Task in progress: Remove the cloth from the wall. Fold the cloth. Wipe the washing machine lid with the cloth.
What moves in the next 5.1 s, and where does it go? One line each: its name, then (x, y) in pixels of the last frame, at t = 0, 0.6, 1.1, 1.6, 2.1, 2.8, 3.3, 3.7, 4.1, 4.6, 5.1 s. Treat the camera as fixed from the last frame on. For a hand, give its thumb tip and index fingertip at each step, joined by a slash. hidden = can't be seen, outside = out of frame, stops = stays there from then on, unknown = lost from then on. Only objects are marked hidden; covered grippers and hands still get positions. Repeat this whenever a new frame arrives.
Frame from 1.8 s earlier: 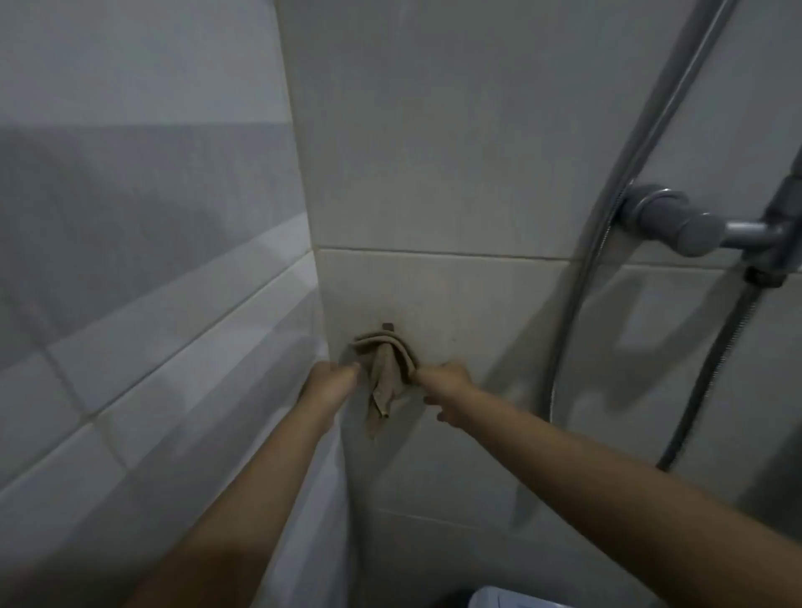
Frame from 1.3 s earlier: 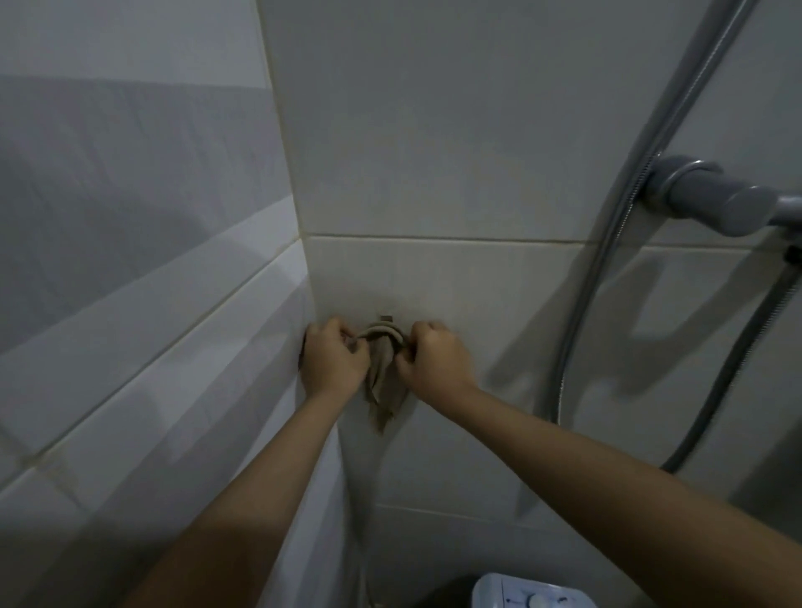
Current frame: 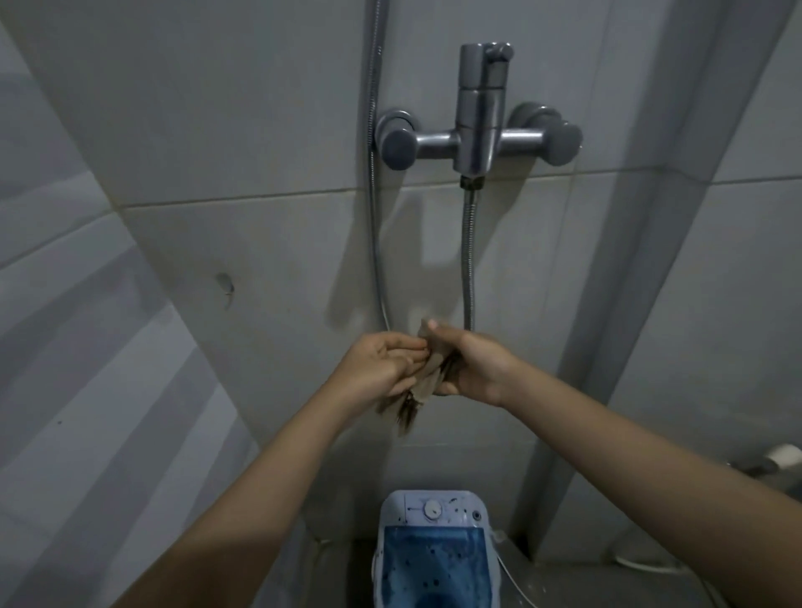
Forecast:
beige cloth: (424, 376) (465, 414) (446, 482) (442, 496) (434, 531) (389, 514) (381, 573) outside outside (392, 567) (387, 595)
left hand: (406, 364)/(425, 348) (452, 424)/(457, 425) (446, 457)/(460, 464) (429, 492)/(433, 485) (416, 531)/(412, 519) outside/(383, 549) outside/(393, 557) outside/(378, 546) stops
right hand: (424, 325)/(419, 342) (474, 398)/(465, 389) (456, 476)/(446, 459) (441, 498)/(441, 486) (429, 528)/(432, 527) (402, 524)/(392, 501) (399, 579)/(381, 565) outside outside (407, 566)/(386, 549) (397, 590)/(380, 571)

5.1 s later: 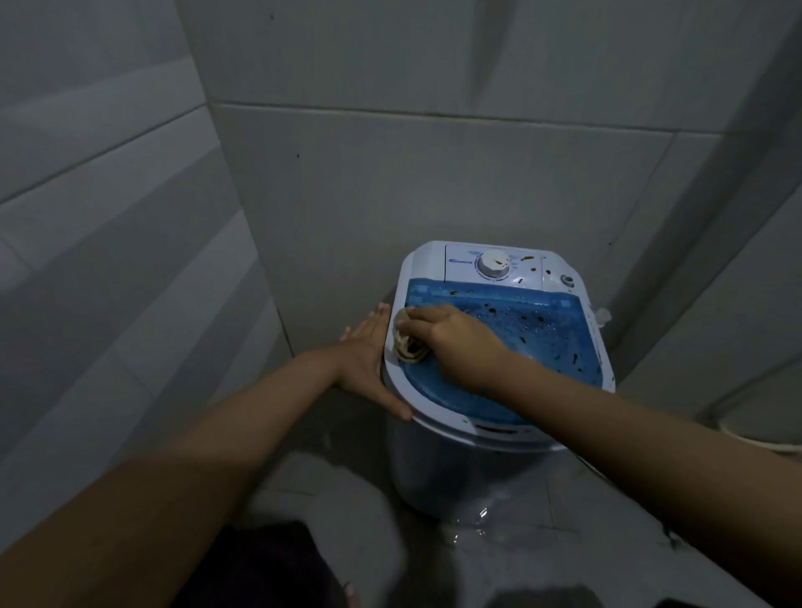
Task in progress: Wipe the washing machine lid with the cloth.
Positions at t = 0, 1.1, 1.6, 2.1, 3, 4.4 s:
beige cloth: (410, 341) (409, 303) (411, 288) (451, 406) (513, 479) (611, 353)
left hand: (410, 411)/(399, 307) (410, 414)/(415, 312) (410, 411)/(409, 306) (410, 414)/(408, 308) (444, 434)/(422, 302) (454, 425)/(424, 299)
right hand: (428, 340)/(398, 313) (437, 309)/(410, 296) (437, 302)/(404, 271) (462, 409)/(417, 377) (545, 449)/(484, 439) (618, 379)/(596, 345)

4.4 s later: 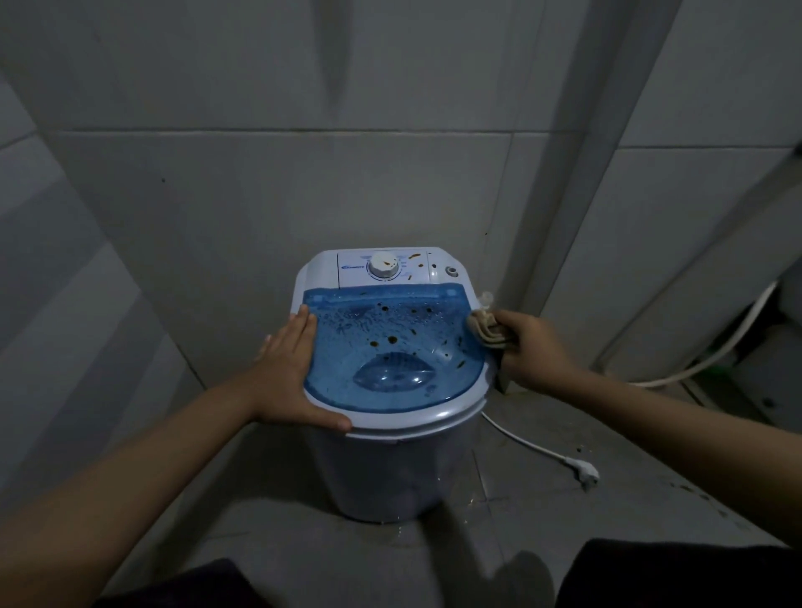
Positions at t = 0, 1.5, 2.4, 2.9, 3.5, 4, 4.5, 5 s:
beige cloth: (490, 330) (425, 272) (393, 233) (327, 280) (349, 310) (366, 347) (403, 286) (421, 327)
right hand: (498, 352)/(478, 325) (451, 282)/(422, 275) (408, 247)/(386, 227) (354, 282)/(317, 266) (379, 318)/(334, 298) (389, 351)/(347, 332) (426, 299)/(394, 283) (445, 337)/(407, 310)

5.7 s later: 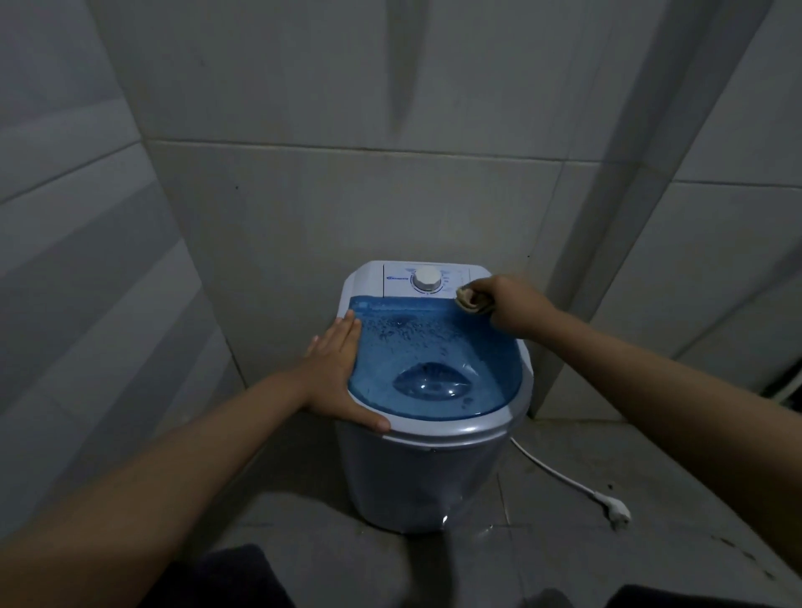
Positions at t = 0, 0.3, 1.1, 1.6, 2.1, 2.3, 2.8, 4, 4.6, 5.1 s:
beige cloth: (472, 300) (484, 334) (422, 367) (434, 381) (457, 366) (436, 331) (425, 362) (467, 355) (438, 379) (460, 315)
left hand: (390, 424)/(361, 316) (387, 424)/(362, 316) (390, 427)/(361, 315) (388, 424)/(360, 316) (392, 424)/(361, 314) (389, 422)/(361, 314) (389, 428)/(361, 315) (387, 420)/(361, 314) (392, 429)/(360, 317) (451, 318)/(427, 280)
right hand: (497, 315)/(463, 292) (504, 349)/(473, 314) (448, 378)/(409, 355) (447, 373)/(412, 373) (470, 355)/(434, 357) (459, 329)/(440, 330) (449, 355)/(423, 359) (434, 353)/(452, 344) (459, 384)/(419, 358) (462, 318)/(468, 300)

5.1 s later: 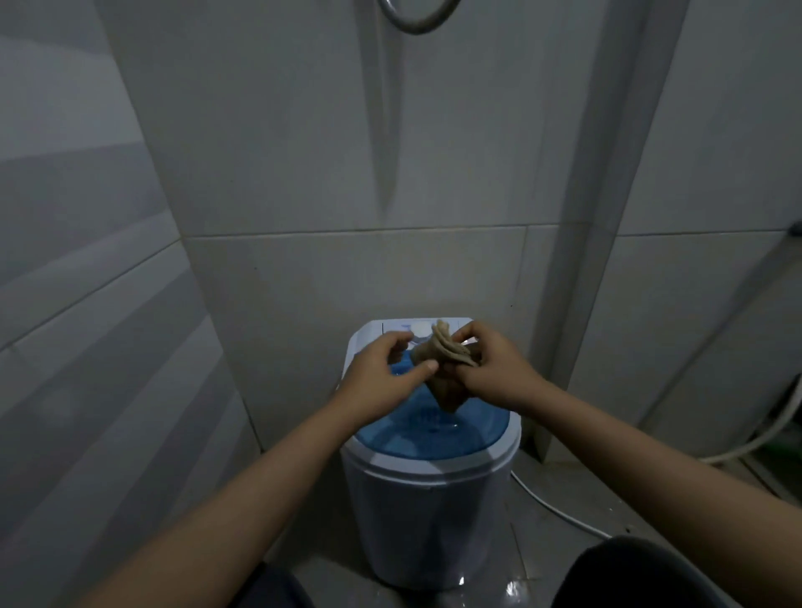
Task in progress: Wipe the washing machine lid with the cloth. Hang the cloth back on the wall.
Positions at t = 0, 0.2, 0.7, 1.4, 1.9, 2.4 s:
beige cloth: (444, 361) (443, 355) (413, 286) outside outside outside
left hand: (435, 363)/(415, 334) (438, 328)/(442, 328) (412, 282)/(419, 276) outside outside outside
right hand: (445, 363)/(448, 347) (439, 352)/(438, 337) (423, 280)/(414, 263) outside outside outside

